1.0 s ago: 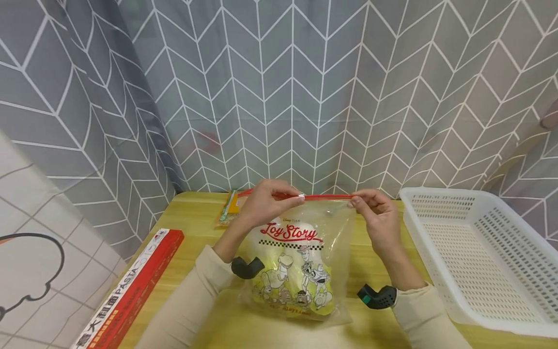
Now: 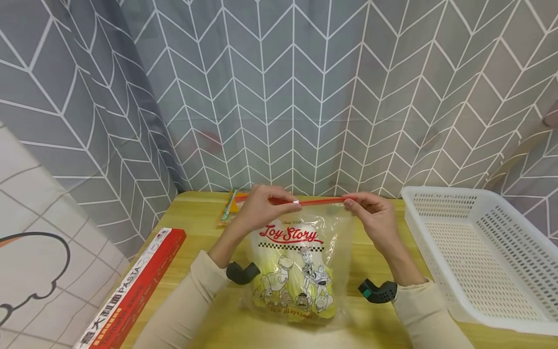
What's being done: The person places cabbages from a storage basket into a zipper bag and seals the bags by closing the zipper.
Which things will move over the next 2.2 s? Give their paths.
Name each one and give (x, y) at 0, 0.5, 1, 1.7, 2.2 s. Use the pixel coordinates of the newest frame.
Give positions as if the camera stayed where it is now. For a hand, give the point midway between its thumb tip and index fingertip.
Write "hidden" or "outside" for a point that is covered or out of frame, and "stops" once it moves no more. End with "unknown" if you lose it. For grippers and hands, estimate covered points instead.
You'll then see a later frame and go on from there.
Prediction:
left hand: (298, 207) (292, 208) (286, 207) (278, 206) (266, 206)

